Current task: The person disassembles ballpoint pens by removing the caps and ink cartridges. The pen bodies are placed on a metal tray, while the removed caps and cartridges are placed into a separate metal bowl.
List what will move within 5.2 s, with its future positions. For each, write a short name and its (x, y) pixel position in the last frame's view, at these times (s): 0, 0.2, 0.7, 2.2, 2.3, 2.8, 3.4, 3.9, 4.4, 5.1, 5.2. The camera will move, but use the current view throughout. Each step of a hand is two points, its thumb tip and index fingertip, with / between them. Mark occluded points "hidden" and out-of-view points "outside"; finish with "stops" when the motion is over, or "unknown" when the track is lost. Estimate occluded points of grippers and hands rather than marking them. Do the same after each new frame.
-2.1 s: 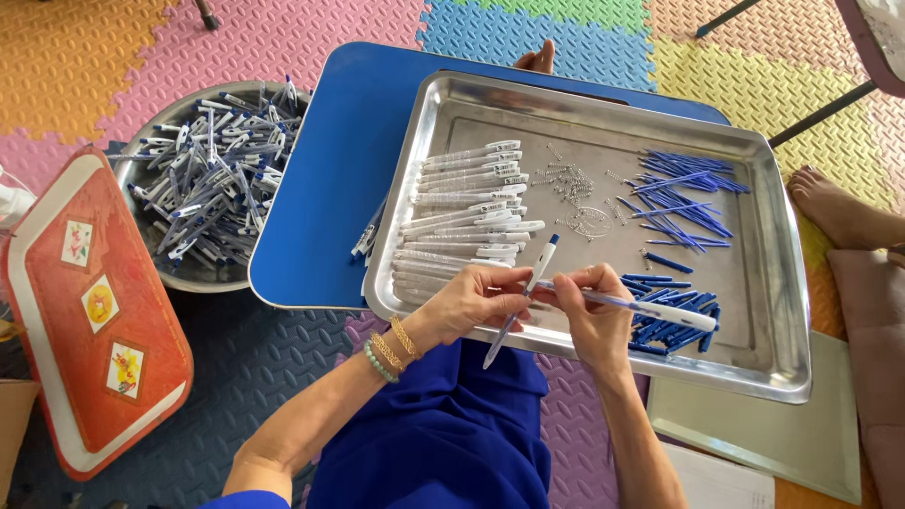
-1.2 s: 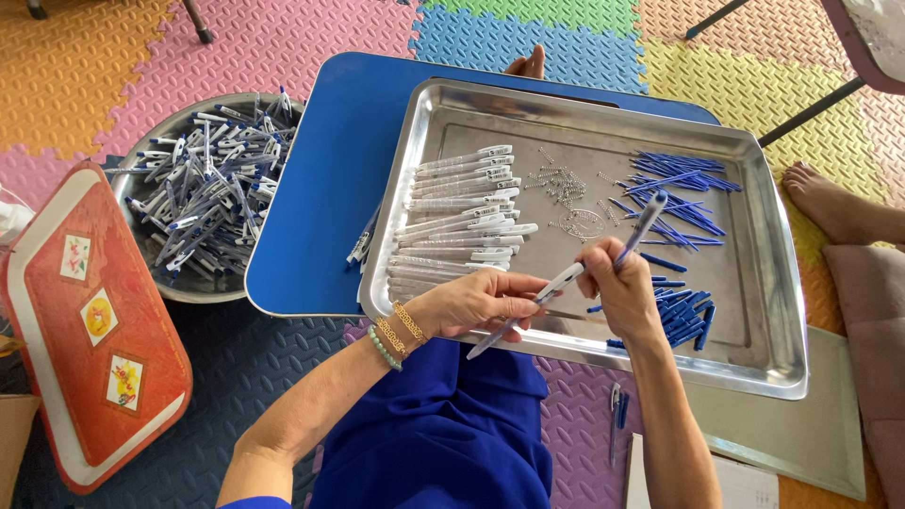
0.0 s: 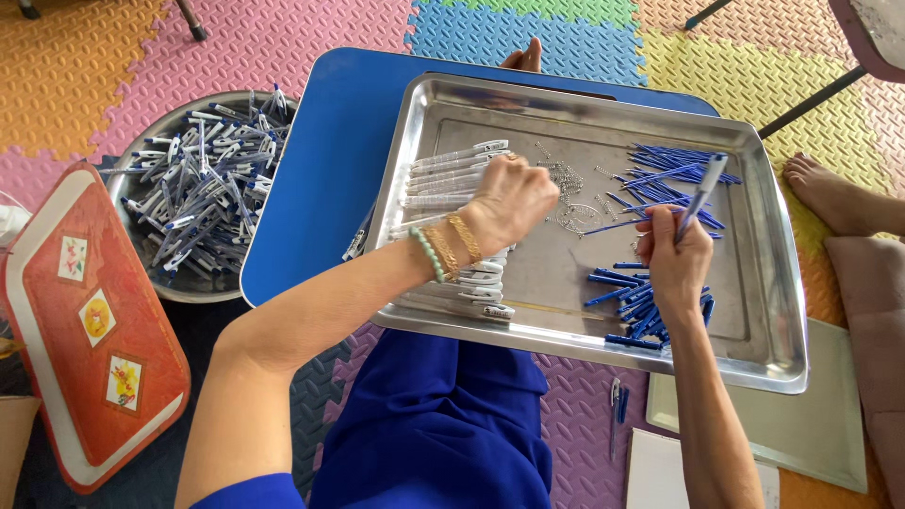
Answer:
blue and white ballpoint pen: (699, 198) (664, 206) (787, 230) (838, 343) (838, 342) (767, 261) (661, 139) (629, 165) (633, 179) (578, 162) (547, 145)
blue and white ballpoint pen: (502, 184) (510, 220) hidden hidden hidden hidden hidden hidden hidden hidden hidden
large steel tray of pen parts: (587, 230) (587, 230) (570, 228) (592, 230) (593, 230) (508, 119) (162, 97) outside hidden hidden hidden
deep steel tray: hidden (105, 132) (105, 132) (105, 132) (105, 132) (105, 132) (105, 132) (105, 132) (146, 132) (22, 90) outside
left hand: (526, 201)/(529, 202) (512, 198)/(525, 200) (410, 234)/(408, 197) (392, 218)/(385, 217) (392, 218)/(385, 214) (279, 220)/(292, 224) (61, 218)/(71, 194) outside (176, 213)/(179, 247) (112, 192)/(88, 207) (105, 172)/(77, 193)
right hand: (661, 206)/(645, 215) (639, 212)/(627, 212) (759, 252)/(753, 253) (789, 320)/(796, 341) (789, 323)/(795, 344) (791, 137)/(761, 143) (627, 149)/(616, 159) (600, 175)/(590, 187) (602, 187)/(589, 201) (543, 175)/(530, 183) (514, 161)/(498, 169)

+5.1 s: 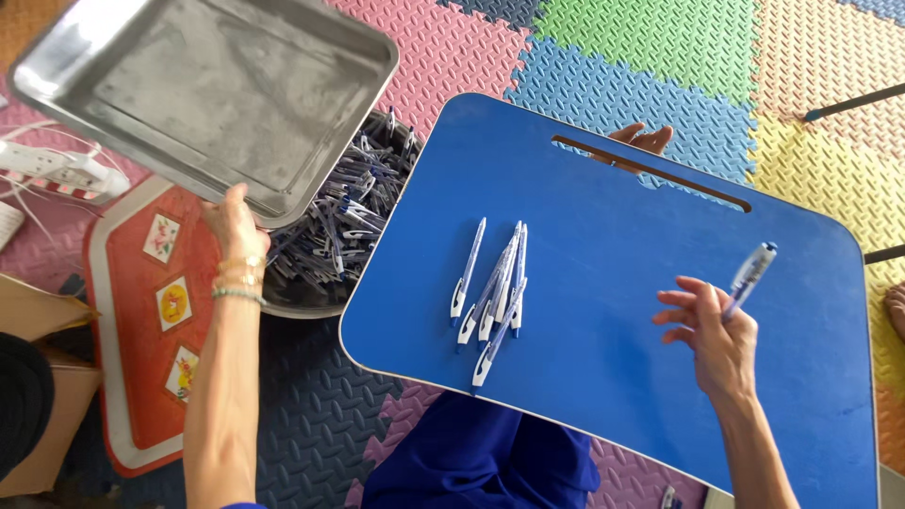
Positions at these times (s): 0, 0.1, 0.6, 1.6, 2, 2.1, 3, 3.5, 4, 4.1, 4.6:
blue and white ballpoint pen: (745, 283) (721, 262) (796, 307) outside outside outside outside (767, 457) (747, 439) (743, 435) (761, 498)
deep steel tray: (205, 92) (193, 77) (642, 166) (699, 339) (707, 344) (705, 343) (718, 352) stops
blue and white ballpoint pen: hidden hidden hidden hidden hidden (501, 282) (429, 292) (567, 372) (597, 385) (597, 385) (618, 384)
blue and white ballpoint pen: (468, 269) (468, 269) (468, 269) (468, 269) (487, 251) (501, 252) (440, 282) stops
blue and white ballpoint pen: hidden hidden hidden hidden hidden (522, 260) (492, 280) (486, 275) stops
blue and white ballpoint pen: (501, 332) (501, 332) (501, 332) (501, 332) (501, 332) (514, 328) (470, 323) stops
left hand: (244, 190)/(215, 196) (253, 179)/(218, 189) (635, 352)/(565, 296) (525, 426)/(536, 415) (466, 269)/(532, 283) (476, 279)/(535, 289) (472, 301)/(470, 278) (582, 350)/(606, 355) (616, 372)/(629, 365) (618, 373)/(630, 362) (638, 377)/(647, 362)
right hand: (700, 286)/(674, 284) (678, 268)/(649, 265) (771, 296)/(750, 288) (876, 385)/(877, 398) (898, 391)/(895, 385) (898, 391)/(898, 383) outside/(904, 436) (671, 411)/(676, 400) (642, 387)/(652, 390) (637, 384)/(648, 389) (674, 392)/(682, 407)

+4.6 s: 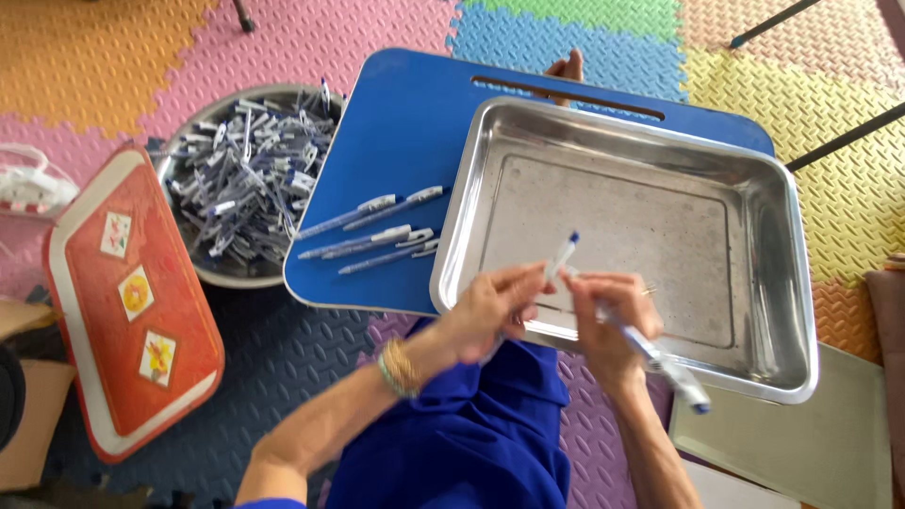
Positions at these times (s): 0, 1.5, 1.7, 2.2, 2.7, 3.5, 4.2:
blue and white ballpoint pen: (651, 353) (694, 247) (673, 224) (736, 264) (628, 260) (679, 273) (815, 293)
blue and white ballpoint pen: (534, 290) (542, 283) (542, 286) (487, 263) (487, 265) (526, 303) (526, 303)
blue pen plunger cap: hidden (595, 252) (605, 261) (720, 317) hidden hidden (728, 363)
blue ink cartridge: hidden hidden hidden (559, 277) (602, 257) (684, 218) (684, 218)
left hand: (541, 272)/(553, 261) (556, 267)/(572, 273) (562, 274)/(578, 279) (508, 263)/(503, 269) (505, 272)/(498, 274) (542, 280)/(542, 272) (380, 219)/(371, 207)
right hand: (571, 277)/(578, 288) (620, 249)/(599, 245) (629, 238)/(608, 247) (741, 288)/(747, 296) (653, 276)/(651, 271) (691, 296)/(708, 301) (782, 302)/(745, 313)

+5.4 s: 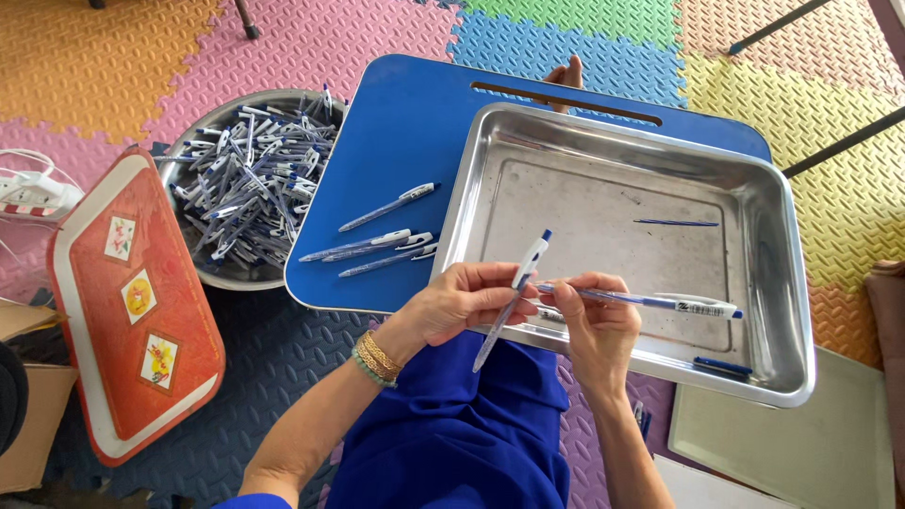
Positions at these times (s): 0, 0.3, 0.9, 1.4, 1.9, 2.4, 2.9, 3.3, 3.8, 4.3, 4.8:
blue and white ballpoint pen: (643, 300) (647, 301) (624, 377) (658, 322) (617, 377) (714, 229) (731, 228) (723, 229) (758, 225) (761, 240) (835, 287)
blue and white ballpoint pen: (511, 301) (524, 307) (531, 309) (540, 311) (539, 307) (561, 282) (577, 282) (590, 286) (602, 284) (586, 284) (548, 274)
blue pen plunger cap: (546, 236) (549, 241) (565, 242) (579, 244) (580, 243) (654, 253) (675, 256) (688, 259) (712, 253) (723, 258) (793, 309)
blue ink cartridge: hidden hidden hidden hidden hidden hidden hidden hidden hidden (681, 264) (705, 308)
left hand: (517, 297)/(534, 273) (529, 307)/(547, 279) (539, 305)/(553, 278) (547, 306)/(564, 280) (549, 302)/(560, 278) (560, 292)/(582, 270) (582, 289)/(601, 273) (590, 292)/(616, 270) (603, 285)/(625, 275) (584, 290)/(604, 277) (556, 275)/(563, 278)
right hand: (558, 287)/(572, 287) (556, 288)/(571, 289) (549, 301)/(563, 309) (567, 291)/(584, 294) (556, 304)/(561, 313) (638, 245)/(616, 250) (658, 245)/(638, 253) (672, 248)/(648, 261) (693, 244)/(668, 253) (725, 243)/(707, 271) (796, 296)/(776, 331)

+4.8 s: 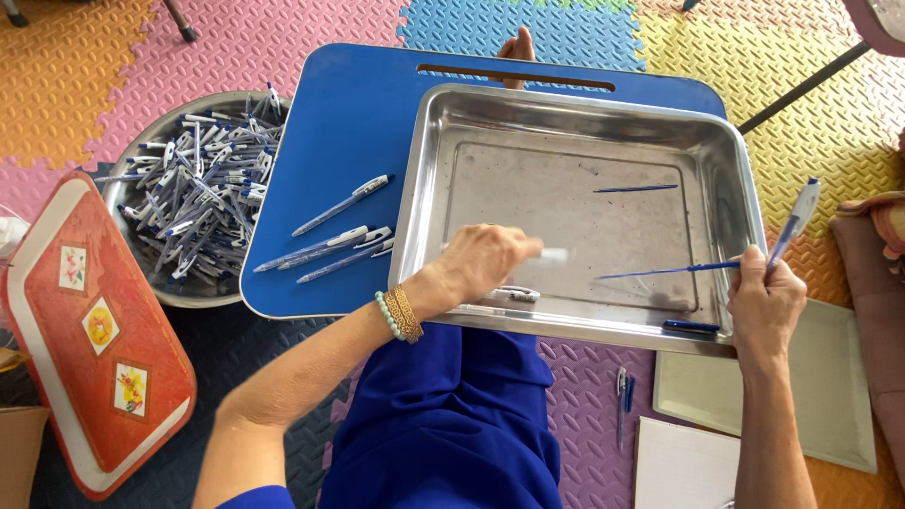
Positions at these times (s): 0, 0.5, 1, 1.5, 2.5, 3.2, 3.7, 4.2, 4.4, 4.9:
blue and white ballpoint pen: (789, 233) (784, 227) (773, 211) (741, 265) (607, 168) (551, 270) (758, 249) (626, 262) (615, 262) (607, 265)
blue and white ballpoint pen: (509, 253) (520, 190) (571, 262) (598, 217) (473, 259) stops
blue and white ballpoint pen: (342, 206) (342, 206) (342, 206) (342, 206) (350, 204) (343, 202) (323, 176) (469, 239) (485, 260) (497, 270)
blue pen plunger cap: (715, 266) (706, 260) (684, 259) (578, 230) stops
blue pen plunger cap: hidden hidden hidden hidden hidden hidden hidden (491, 172) (505, 191) (526, 208)
blue ink cartridge: (643, 273) (637, 268) (654, 264) (626, 221) stops
left hand: (517, 253)/(525, 255) (519, 174)/(524, 192) (578, 272)/(570, 277) (606, 233)/(609, 209) (328, 235)/(326, 211) (328, 232)/(321, 220) (318, 194)/(327, 203) (473, 256)/(478, 239) (495, 277)/(501, 238) (504, 278)/(513, 246)
right hand: (754, 246)/(737, 284) (748, 241)/(733, 277) (729, 241)/(708, 259) (734, 287)/(729, 295) (606, 196)/(614, 205) (565, 282)/(567, 276) (717, 283)/(719, 300) (556, 256)/(560, 255) (534, 256)/(547, 252) (531, 252)/(544, 251)

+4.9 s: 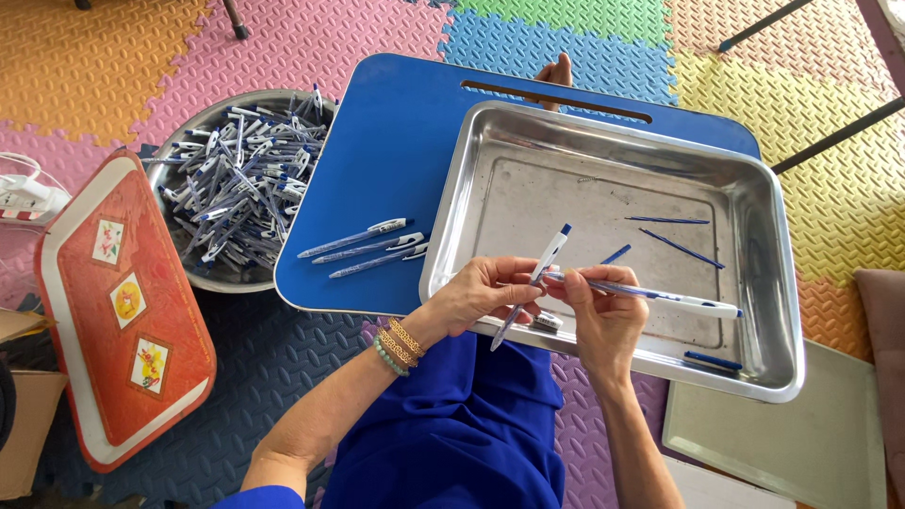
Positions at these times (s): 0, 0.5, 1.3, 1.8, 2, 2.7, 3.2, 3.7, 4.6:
blue and white ballpoint pen: (643, 293) (639, 296) (618, 233) (728, 257) (694, 296) (661, 225) (721, 204) (616, 241) (622, 217)
blue and white ballpoint pen: (510, 274) (510, 274) (510, 274) (510, 274) (510, 274) (510, 274) (510, 274) (523, 299) (513, 302)
blue and white ballpoint pen: (530, 287) (527, 293) (525, 278) (505, 273) (507, 272) (510, 215) (527, 204) (513, 287) (505, 291)
blue pen plunger cap: (566, 229) (561, 233) (581, 258) (670, 291) (662, 340) stops
blue ink cartridge: hidden hidden hidden (569, 274) (579, 278) (619, 234) (675, 216) (699, 211) (699, 211)
left hand: (537, 295)/(547, 265) (540, 298)/(547, 266) (527, 290)/(541, 271) (507, 277)/(520, 271) (512, 278)/(530, 271) (524, 205)/(529, 211) (536, 205)/(527, 212) (511, 308)/(523, 284) (370, 247)/(374, 226)
right hand: (569, 273)/(580, 273) (557, 273)/(570, 274) (585, 240)/(577, 270) (701, 277)/(693, 311) (697, 311)/(705, 311) (665, 242)/(662, 237) (717, 225)/(716, 248) (642, 255)/(629, 239) (658, 239)/(650, 211)

